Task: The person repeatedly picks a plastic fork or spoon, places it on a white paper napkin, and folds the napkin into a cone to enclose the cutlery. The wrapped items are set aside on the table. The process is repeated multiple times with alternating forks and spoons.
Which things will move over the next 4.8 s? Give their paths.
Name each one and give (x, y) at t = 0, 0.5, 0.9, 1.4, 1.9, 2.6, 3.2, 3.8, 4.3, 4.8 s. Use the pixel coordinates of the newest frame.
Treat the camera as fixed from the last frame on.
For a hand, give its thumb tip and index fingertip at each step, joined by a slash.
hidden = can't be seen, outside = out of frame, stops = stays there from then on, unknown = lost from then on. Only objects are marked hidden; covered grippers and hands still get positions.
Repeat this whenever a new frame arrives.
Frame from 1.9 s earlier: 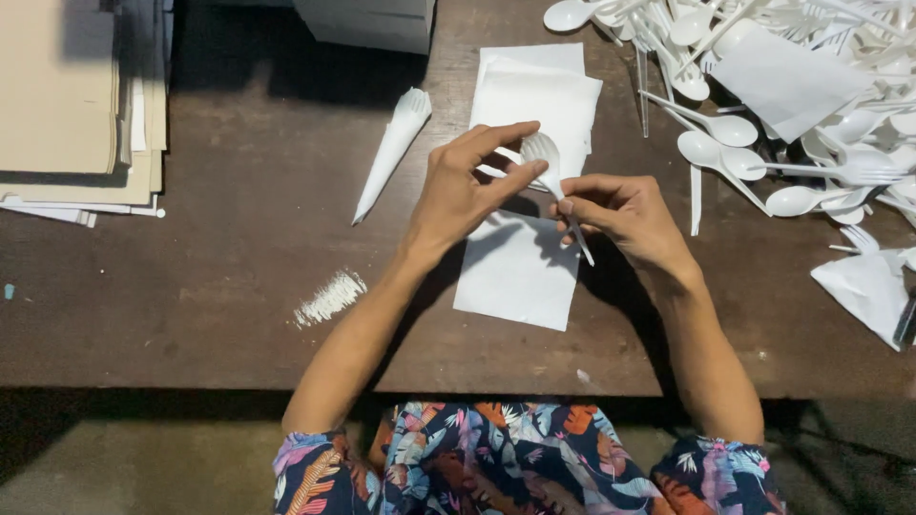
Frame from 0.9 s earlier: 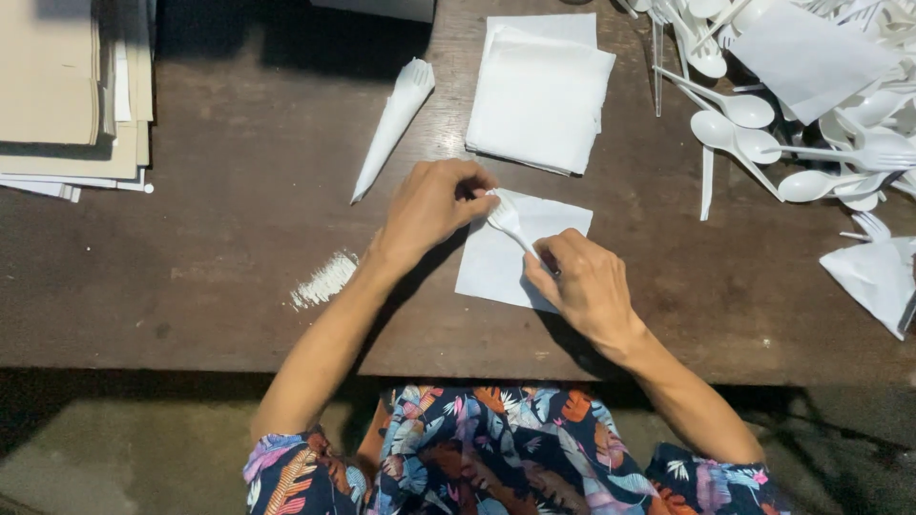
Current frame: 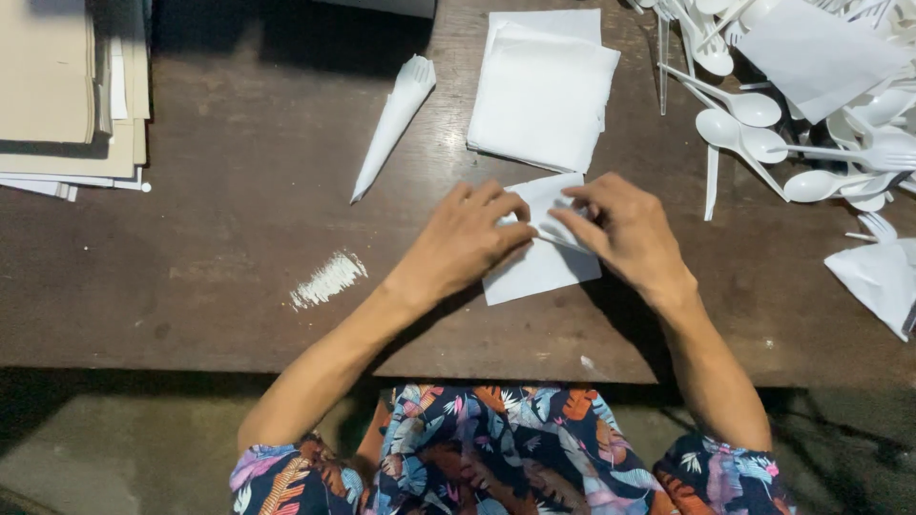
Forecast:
white plastic fork and spoon pair: (541, 235) (542, 236) hidden hidden hidden (516, 212) (531, 201) (555, 174) (540, 180) (536, 186)
white paper napkin: (538, 246) (542, 243) (527, 259) (523, 263) (527, 260) (516, 241) (525, 231) (534, 202) (558, 209) (553, 216)
left hand: (522, 243)/(527, 234) (528, 240)/(523, 244) (527, 235)/(518, 237) (523, 225)/(515, 231) (513, 233)/(514, 235) (510, 197)/(461, 123) (544, 223)/(530, 175) (531, 224)/(519, 198) (581, 236)/(559, 225) (543, 208)/(539, 161)
right hand: (560, 214)/(566, 197) (566, 196)/(578, 190) (554, 261)/(558, 258) (539, 271)/(540, 262) (540, 237)/(546, 223) (530, 233)/(542, 220) (547, 227)/(552, 190) (557, 201)/(567, 187) (543, 224)/(550, 197) (544, 225)/(551, 215)

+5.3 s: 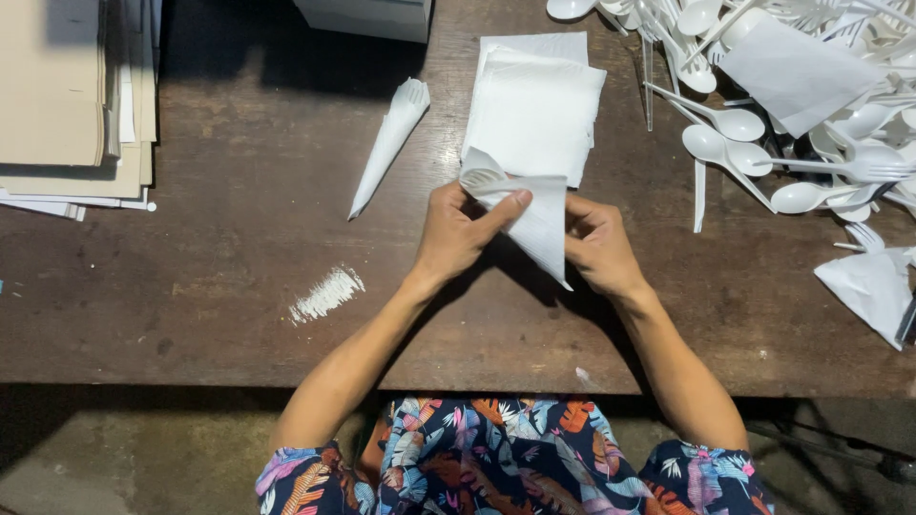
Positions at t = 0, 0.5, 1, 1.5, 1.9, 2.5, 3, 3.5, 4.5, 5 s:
white plastic fork and spoon pair: (501, 200) (473, 186) (476, 193) (492, 206) (499, 209) (505, 220) hidden hidden hidden hidden
white paper napkin: (527, 215) (502, 190) (493, 189) (493, 212) (502, 226) (499, 234) (377, 154) (330, 116) (317, 105) (298, 125)
left hand: (529, 200)/(518, 192) (500, 182)/(484, 180) (504, 180)/(483, 177) (520, 198)/(490, 182) (532, 215)/(492, 152) (512, 244)/(512, 218) (398, 153)/(377, 127) (350, 97)/(335, 91) (295, 117)/(293, 129) (153, 111)/(260, 91)
right hand: (523, 225)/(529, 207) (523, 220)/(526, 220) (509, 238)/(517, 213) (511, 228)/(517, 194) (504, 243)/(503, 214) (526, 222)/(543, 156) (464, 159)/(477, 120) (357, 87)/(346, 79) (359, 86)/(354, 81) (305, 71)/(295, 73)

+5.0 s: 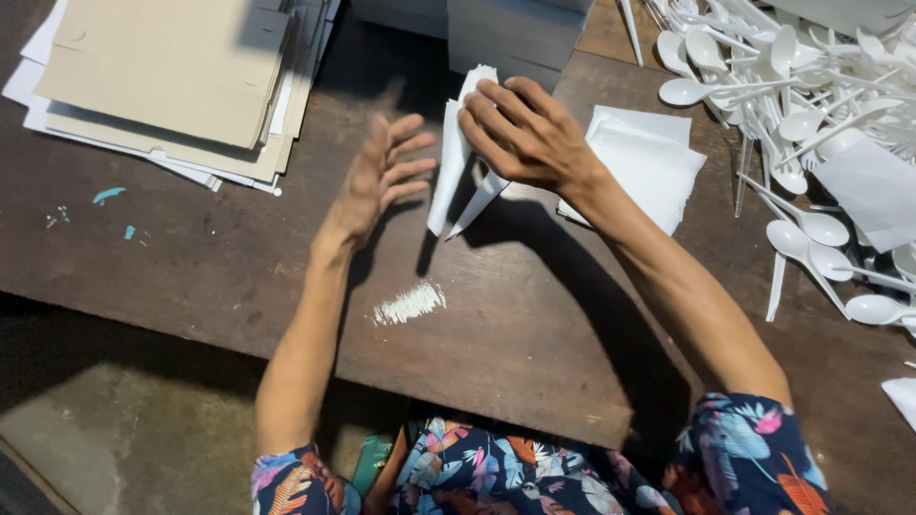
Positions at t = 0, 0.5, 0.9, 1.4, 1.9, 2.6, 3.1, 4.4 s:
white paper napkin: (454, 154) (472, 170) (466, 166) (454, 147) (450, 143) (464, 143) stops
white paper napkin: (640, 175) (640, 175) (640, 175) (640, 175) (640, 175) (640, 175) (644, 181) (650, 196)
left hand: (376, 126)/(421, 120) (463, 154)/(473, 150) (468, 162)/(463, 130) (449, 140)/(453, 131) (444, 170)/(455, 139) (495, 174)/(497, 159) (590, 217)/(598, 211) (646, 222)/(673, 144)
right hand: (474, 113)/(465, 113) (488, 139)/(476, 135) (488, 129)/(475, 128) (460, 120)/(467, 120) (470, 123)/(472, 123) (627, 127)/(616, 104) (660, 242)/(665, 226) (713, 194)/(706, 182)

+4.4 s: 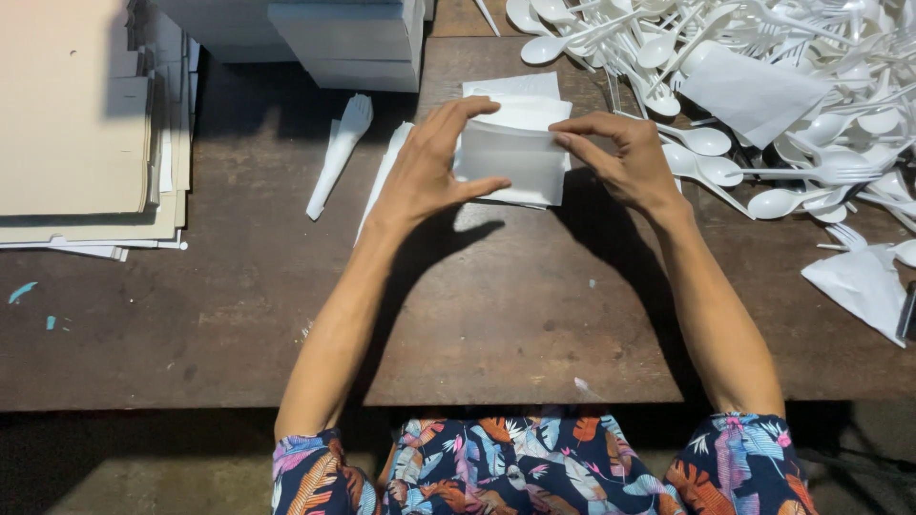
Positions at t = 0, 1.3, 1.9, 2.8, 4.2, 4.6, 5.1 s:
white paper napkin: (512, 157) (502, 284) stops
white plastic spoon: (681, 134) (681, 134) (728, 182) (742, 179) (858, 211) (737, 215) (546, 204)
white plastic fork: hidden hidden hidden hidden (791, 90) (645, 168) (523, 271)
white paper sheet: (753, 92) (753, 92) (756, 124) (732, 150) (770, 149) stops
left hand: (508, 183)/(501, 104) (595, 251)/(601, 231) (765, 131)/(755, 59) (766, 28)/(788, 20) (768, 126)/(794, 77) (598, 199)/(613, 185) (491, 260)/(494, 244)
right hand: (561, 140)/(552, 131) (706, 206)/(721, 175) (743, 211)/(739, 186) (751, 187)/(753, 175) outside (721, 219)/(749, 177) (551, 209)/(529, 181)

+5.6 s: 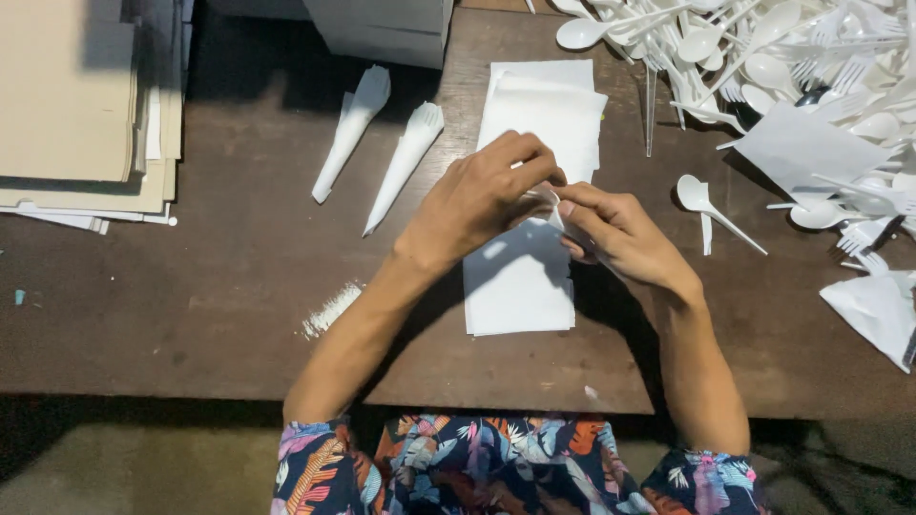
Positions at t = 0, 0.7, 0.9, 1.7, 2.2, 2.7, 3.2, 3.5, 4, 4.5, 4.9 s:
white paper napkin: (518, 280) (518, 280) (518, 280) (518, 280) (520, 273) (520, 272) (521, 272) (521, 273) (520, 272) (501, 284) (495, 281)
white plastic spoon: (570, 226) (556, 222) (535, 248) (515, 270) (517, 273) (517, 271) (519, 269) (519, 269) (518, 268) (486, 243) (484, 238)
white plastic fork: (567, 222) (553, 220) (532, 247) (512, 268) (514, 270) (514, 269) (517, 268) (516, 266) (515, 265) (486, 245) (484, 239)
left hand: (542, 203)/(548, 180) (534, 201)/(522, 185) (521, 227)/(510, 211) (488, 239)/(483, 222) (494, 251)/(486, 225) (494, 247)/(488, 223) (494, 243)/(487, 223) (494, 242)/(487, 223) (491, 241)/(485, 220) (493, 242)/(482, 221) (513, 256)/(501, 212)
right hand: (563, 208)/(535, 198) (555, 228)/(558, 215) (543, 266)/(546, 257) (520, 277)/(528, 264) (554, 225)/(561, 226) (555, 224)/(562, 225) (560, 220)/(563, 221) (562, 221)/(566, 221) (552, 235)/(572, 197) (521, 298)/(514, 289) (506, 303)/(504, 294)

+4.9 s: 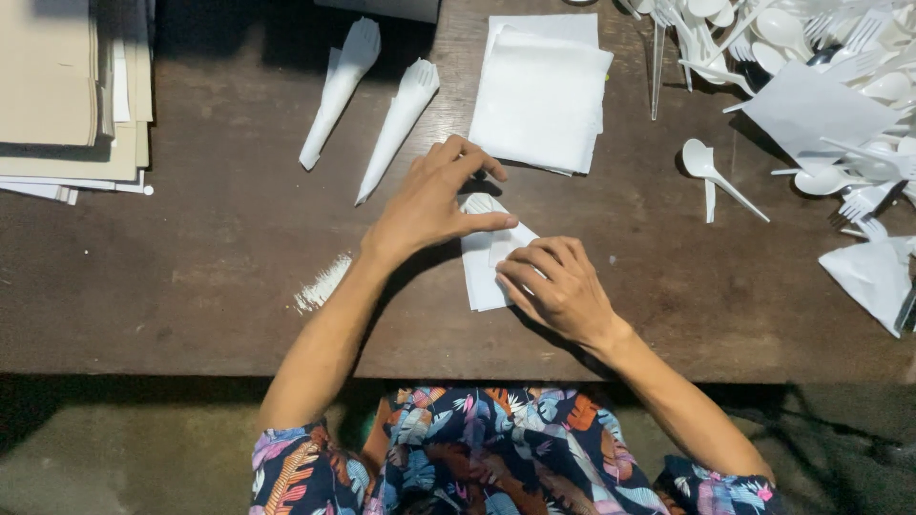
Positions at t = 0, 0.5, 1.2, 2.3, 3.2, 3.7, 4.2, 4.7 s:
white paper napkin: (494, 255) (506, 260) (516, 212) (526, 178) (571, 176) (547, 184) (543, 154) (529, 127)
white plastic spoon: (482, 209) (485, 216) (511, 187) (556, 141) (555, 103) (529, 123) (507, 96) (501, 88)
white plastic fork: (482, 210) (484, 216) (509, 187) (556, 138) (555, 103) (528, 125) (505, 96) (500, 88)
left hand: (513, 228)/(501, 182) (499, 243)/(502, 193) (529, 253)/(516, 145) (507, 200)/(499, 179) (570, 187)/(583, 151) (564, 190)/(549, 141) (560, 132)/(528, 125) (559, 118)/(528, 110)
right hand: (505, 276)/(503, 267) (525, 248)/(533, 235) (527, 232)/(545, 219) (553, 197)/(559, 178) (539, 190)/(548, 177) (535, 216)/(552, 210) (581, 143)/(551, 185) (543, 170)/(540, 168)

